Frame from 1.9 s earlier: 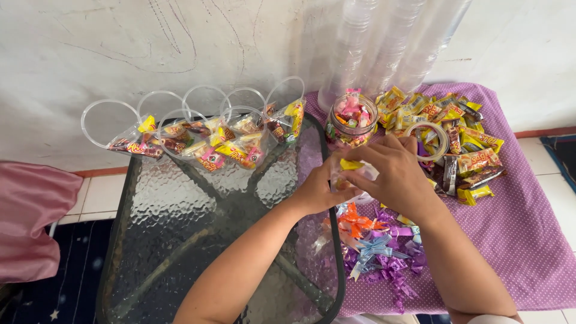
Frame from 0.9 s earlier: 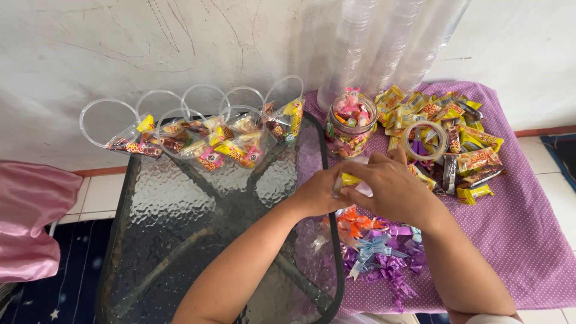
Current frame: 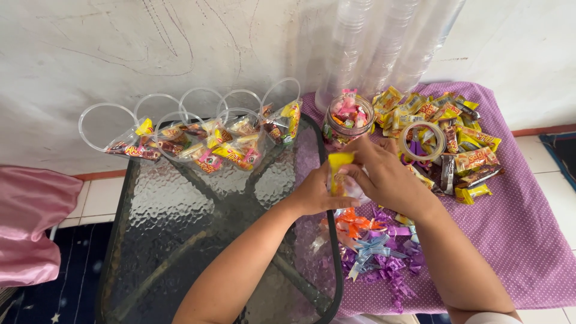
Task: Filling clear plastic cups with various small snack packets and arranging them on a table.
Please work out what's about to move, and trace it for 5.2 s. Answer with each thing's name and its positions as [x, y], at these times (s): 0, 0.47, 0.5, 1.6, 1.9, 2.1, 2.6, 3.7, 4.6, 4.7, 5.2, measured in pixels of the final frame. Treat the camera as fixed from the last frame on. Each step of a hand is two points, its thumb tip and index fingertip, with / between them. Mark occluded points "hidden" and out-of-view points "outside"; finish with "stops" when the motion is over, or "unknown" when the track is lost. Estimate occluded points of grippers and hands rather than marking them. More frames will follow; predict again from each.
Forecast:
clear plastic cup: [347, 183] [339, 180] [339, 180] [328, 165] stops
bright yellow snack packet: [339, 172] [328, 167] [328, 167] [319, 156] stops
pale yellow and orange snack packet: hidden hidden hidden [398, 176] [398, 176] [398, 176] [398, 176] [398, 176] [398, 176] [398, 173] [414, 131]
left hand: [355, 205]/[352, 168] [351, 194]/[348, 167] [351, 194]/[348, 168] [345, 177]/[339, 142] [344, 177]/[338, 143] [344, 178]/[338, 143] [344, 176]/[339, 143] [346, 175]/[340, 141] [345, 174]/[338, 142] [346, 174]/[338, 142] [346, 176]/[346, 148]
right hand: [339, 170]/[345, 153] [331, 163]/[330, 150] [330, 163]/[330, 151] [391, 157]/[384, 150] [368, 170]/[371, 158] [364, 170]/[366, 161] [389, 148]/[390, 142] [391, 120]/[390, 117] [408, 173]/[404, 164] [405, 186]/[404, 167] [403, 145]/[420, 149]

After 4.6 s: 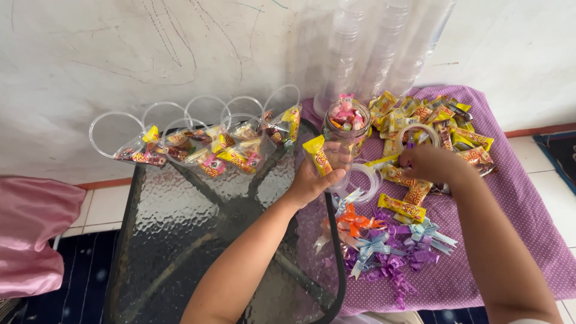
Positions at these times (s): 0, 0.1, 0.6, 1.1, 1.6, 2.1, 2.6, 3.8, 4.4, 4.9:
pale yellow and orange snack packet: [396, 176] [394, 174] [408, 132] [354, 140] [359, 135] [371, 132] [369, 136] [351, 143] [343, 142] [343, 141]
right hand: [405, 174]/[400, 165] [402, 186]/[401, 168] [398, 147]/[415, 150] [347, 156]/[340, 136] [362, 144]/[351, 130] [360, 144]/[355, 132] [363, 150]/[362, 136] [360, 146]/[359, 140] [348, 163]/[347, 138] [352, 154]/[348, 139]

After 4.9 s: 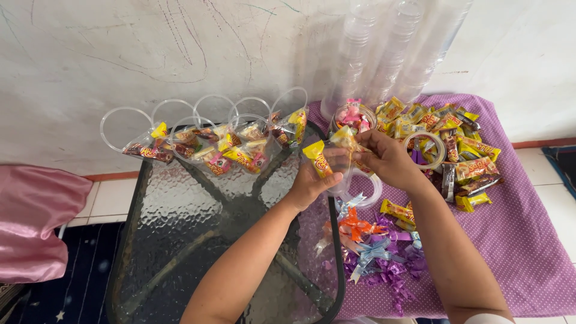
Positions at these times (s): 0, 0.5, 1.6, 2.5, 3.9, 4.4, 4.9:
clear plastic cup: [328, 168] [330, 170] [331, 170] [332, 171] [334, 171] [335, 171] [341, 174]
bright yellow snack packet: [319, 160] [320, 162] [321, 162] [321, 162] [323, 162] [324, 163] [329, 167]
pale yellow and orange snack packet: [349, 147] [356, 156] [368, 144] [370, 143] [373, 137] [379, 128] [407, 122]
left hand: [344, 176]/[343, 150] [344, 176]/[342, 150] [345, 179]/[343, 152] [345, 178]/[343, 152] [348, 178]/[345, 151] [349, 181]/[346, 152] [351, 188]/[347, 151]
right hand: [357, 160]/[354, 144] [354, 163]/[357, 147] [360, 149]/[368, 147] [376, 143]/[368, 146] [368, 144]/[378, 150] [376, 137]/[379, 137] [402, 122]/[443, 101]

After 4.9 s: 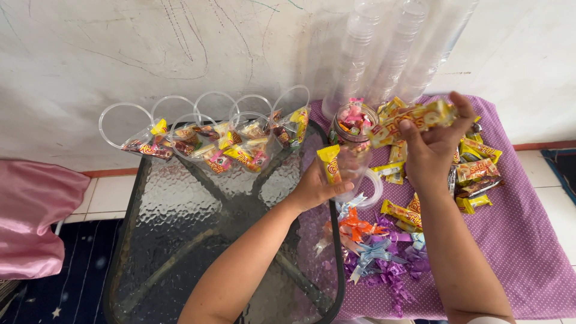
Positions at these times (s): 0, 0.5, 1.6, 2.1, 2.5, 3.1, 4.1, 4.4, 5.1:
pale yellow and orange snack packet: [411, 121] [395, 137] [371, 135] [389, 126] [365, 150] [355, 178] [347, 186] stops
left hand: [353, 187]/[349, 150] [354, 192]/[352, 154] [360, 202]/[358, 167] [356, 197]/[353, 151] [354, 197]/[347, 150] [351, 191]/[347, 154] [355, 202]/[351, 155] [353, 199]/[353, 161] [352, 191]/[350, 159]
right hand: [406, 122]/[448, 101] [383, 139]/[425, 117] [364, 148]/[368, 144] [383, 136]/[406, 107] [363, 155]/[368, 135] [350, 164]/[352, 156] [336, 187]/[330, 163] [334, 183]/[332, 161] [351, 157]/[342, 141]

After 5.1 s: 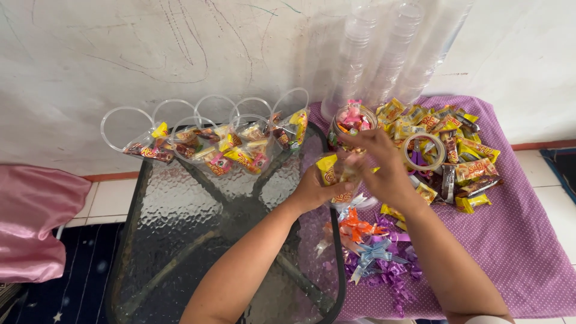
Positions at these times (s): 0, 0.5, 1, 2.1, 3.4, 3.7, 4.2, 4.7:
small pink candy packet: [353, 109] [351, 110] [355, 119] [343, 167] [340, 177] [338, 178] [336, 187] [334, 183]
left hand: [352, 192]/[350, 160] [349, 182]/[349, 156] [349, 183]/[350, 159] [348, 189]/[346, 163] [350, 194]/[350, 165] [353, 189]/[351, 154] [343, 176]/[345, 167] [338, 170]/[347, 163]
right hand: [350, 158]/[341, 143] [355, 121]/[346, 116] [367, 118]/[370, 114] [343, 168]/[343, 156] [337, 179]/[334, 160] [334, 175]/[333, 168] [333, 165]/[331, 163] [336, 159]/[337, 160]

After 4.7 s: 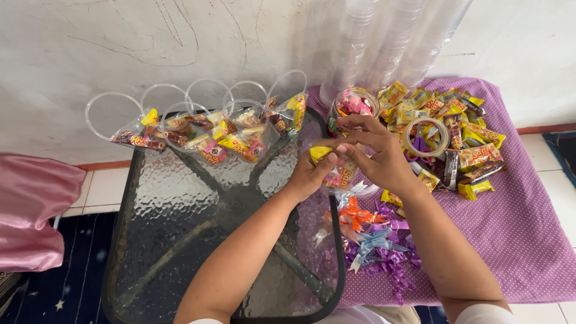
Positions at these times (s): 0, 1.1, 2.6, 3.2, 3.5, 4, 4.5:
clear plastic ring: hidden hidden [364, 177] [366, 161] [375, 142] [366, 136] [350, 129]
left hand: [338, 158]/[347, 151] [332, 158]/[342, 163] [332, 151]/[349, 143] [327, 152]/[342, 145] [329, 151]/[344, 143] [332, 154]/[346, 148] [335, 153]/[347, 147]
right hand: [337, 147]/[338, 148] [337, 154]/[339, 153] [373, 164]/[376, 162] [386, 156]/[387, 157] [400, 144]/[401, 148] [399, 125]/[399, 124] [378, 141]/[379, 137]

